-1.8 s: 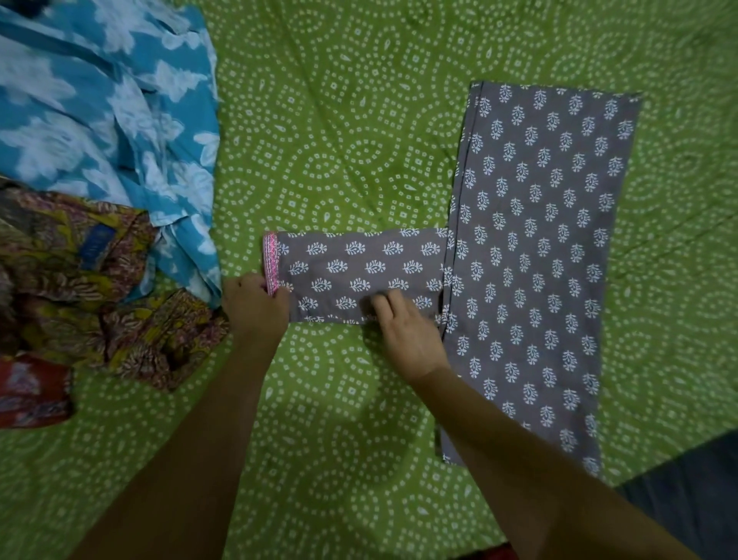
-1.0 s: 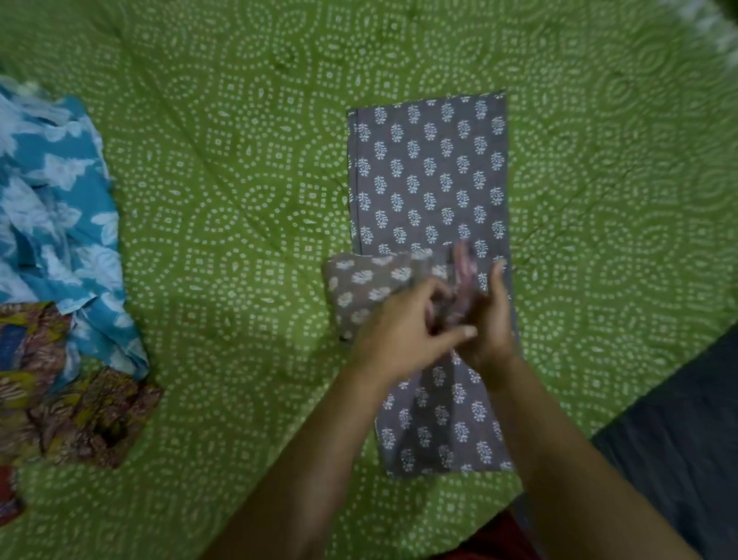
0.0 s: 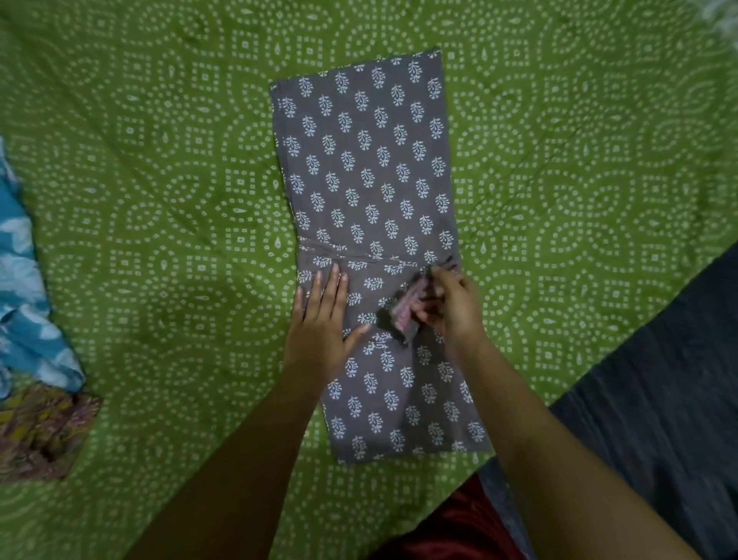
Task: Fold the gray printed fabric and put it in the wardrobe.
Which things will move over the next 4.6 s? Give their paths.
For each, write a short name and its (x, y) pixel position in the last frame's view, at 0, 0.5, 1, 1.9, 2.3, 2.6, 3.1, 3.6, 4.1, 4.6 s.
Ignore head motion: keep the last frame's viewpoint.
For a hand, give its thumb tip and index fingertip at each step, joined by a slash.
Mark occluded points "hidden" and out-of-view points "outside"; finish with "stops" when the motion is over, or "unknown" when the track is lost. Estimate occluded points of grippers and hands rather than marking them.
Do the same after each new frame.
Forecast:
gray printed fabric: (376, 260) (377, 258) (368, 192) (372, 262) (373, 257) (373, 258) (374, 220) stops
left hand: (368, 319)/(340, 274) (326, 381)/(365, 344) (316, 239)/(334, 262) (323, 292)/(323, 295) (321, 276)/(305, 255) (283, 328)/(338, 297) (327, 254)/(334, 245) (299, 250)/(295, 272) (356, 178)/(335, 145) (324, 269)/(283, 239)
right hand: (431, 272)/(436, 277) (467, 359)/(434, 336) (422, 229)/(417, 255) (430, 306)/(444, 321) (447, 295)/(452, 293) (455, 316)/(417, 290) (426, 232)/(423, 243) (448, 249)/(448, 257) (369, 190)/(389, 154) (418, 219)/(467, 195)

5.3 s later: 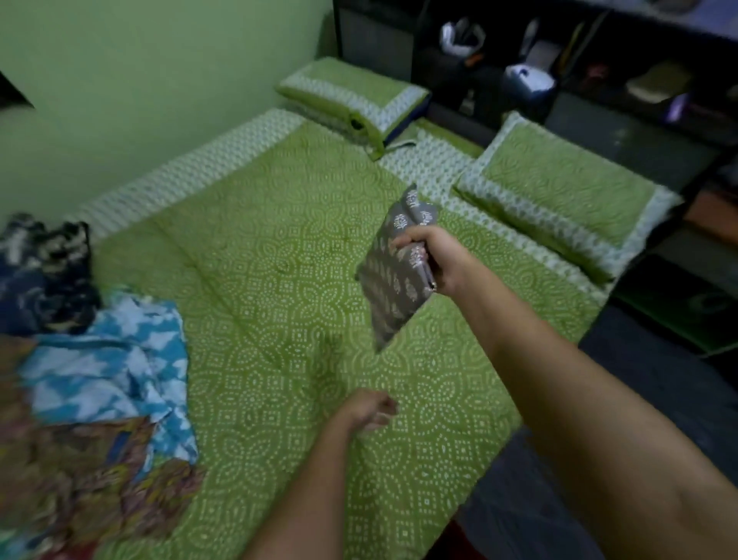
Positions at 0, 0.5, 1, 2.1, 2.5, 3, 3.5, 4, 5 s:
gray printed fabric: (397, 266) (730, 246) outside outside hidden hidden hidden hidden hidden
left hand: (396, 386)/(408, 403) (642, 251)/(633, 250) outside outside unknown
right hand: (409, 243)/(409, 246) outside outside unknown

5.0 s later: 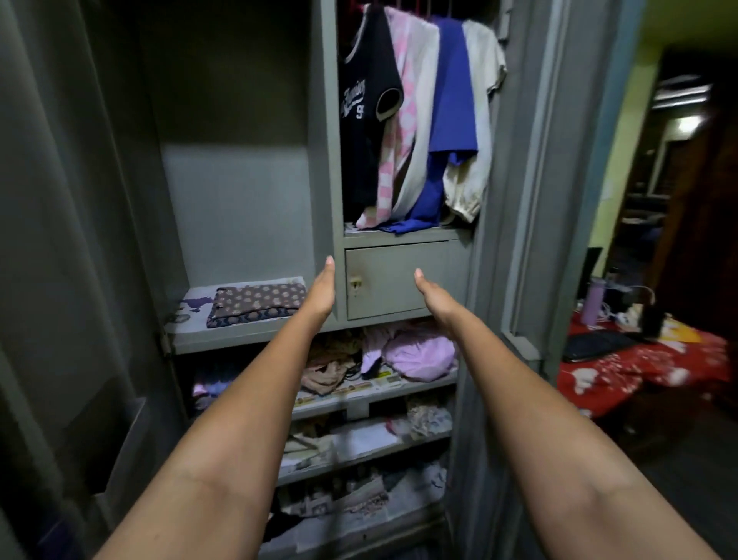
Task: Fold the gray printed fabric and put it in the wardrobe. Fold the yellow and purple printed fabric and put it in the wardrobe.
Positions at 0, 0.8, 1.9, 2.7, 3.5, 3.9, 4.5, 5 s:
left hand: (336, 259)/(339, 269) (733, 330)/(735, 354) outside outside unknown
right hand: (416, 269)/(423, 282) outside outside outside unknown

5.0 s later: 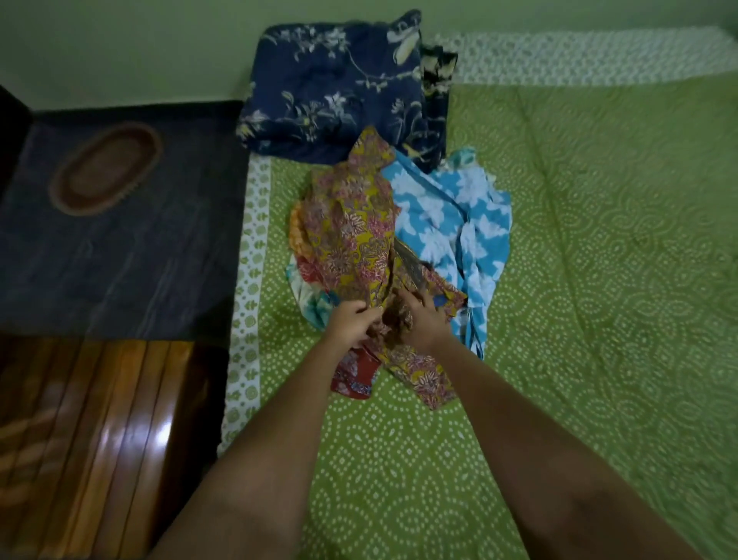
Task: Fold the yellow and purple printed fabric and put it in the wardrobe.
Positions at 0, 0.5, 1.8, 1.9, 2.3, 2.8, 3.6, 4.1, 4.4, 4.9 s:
yellow and purple printed fabric: (371, 260) (395, 373) outside outside outside (627, 517) (517, 410) (560, 444) (522, 437) (610, 350)
left hand: (377, 310)/(366, 319) (429, 86)/(339, 177) unknown
right hand: (401, 332)/(400, 282) (284, 335)/(341, 248) unknown

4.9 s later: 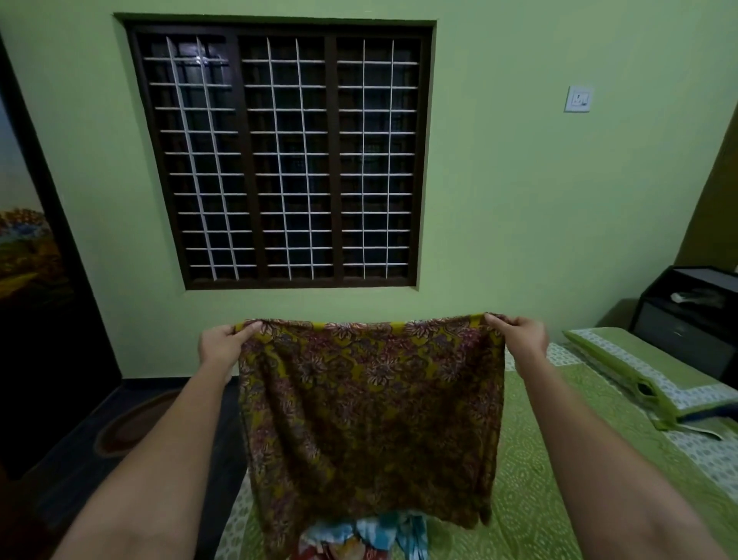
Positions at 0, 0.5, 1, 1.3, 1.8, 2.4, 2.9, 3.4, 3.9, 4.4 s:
yellow and purple printed fabric: (372, 418) (384, 340) (415, 366) (394, 368) (358, 364) (370, 421) (421, 464) outside outside outside
left hand: (264, 321)/(256, 334) (342, 197)/(349, 196) (402, 226)/(413, 207) (387, 220)/(385, 214) (380, 228)/(374, 226) (377, 278)/(370, 278) (407, 330)/(401, 334) (571, 403)/(563, 407) (647, 481)/(635, 475) (627, 431)/(618, 424)
right hand: (485, 314)/(495, 328) (469, 195)/(461, 191) (398, 218)/(405, 215) (405, 222)/(412, 225) (383, 263)/(399, 259) (353, 392)/(366, 392) (482, 413)/(512, 405) outside outside outside

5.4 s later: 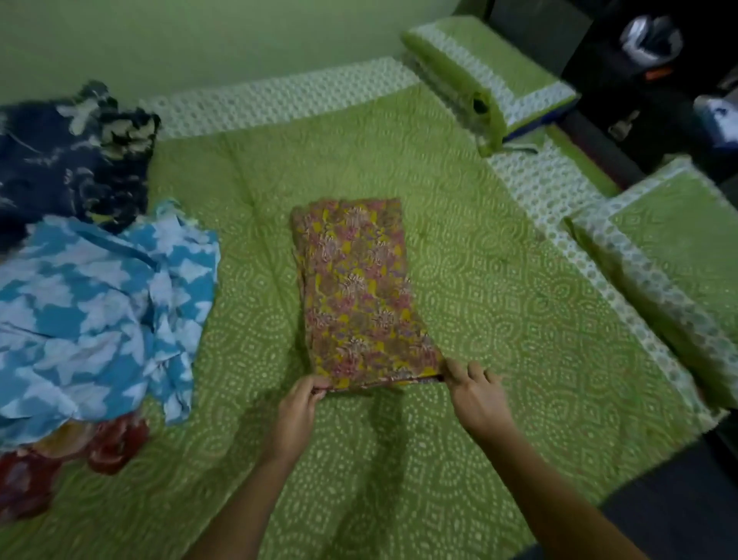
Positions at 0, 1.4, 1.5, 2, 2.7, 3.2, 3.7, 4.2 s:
yellow and purple printed fabric: (357, 294) (378, 406) (376, 405) (376, 399) (372, 402) (369, 397) stops
left hand: (316, 397)/(327, 386) (331, 440)/(330, 457) (323, 398)/(320, 413) (313, 302)/(300, 308) (199, 389)/(186, 394) (240, 373)/(184, 387) (318, 303)/(312, 308) (306, 316)/(310, 306)
right hand: (458, 386)/(450, 375) (430, 441)/(430, 436) (415, 409)/(414, 405) (402, 391)/(401, 389) (393, 393)/(401, 377) (314, 369)/(316, 356) (329, 352)/(344, 337) (321, 339)/(338, 324)

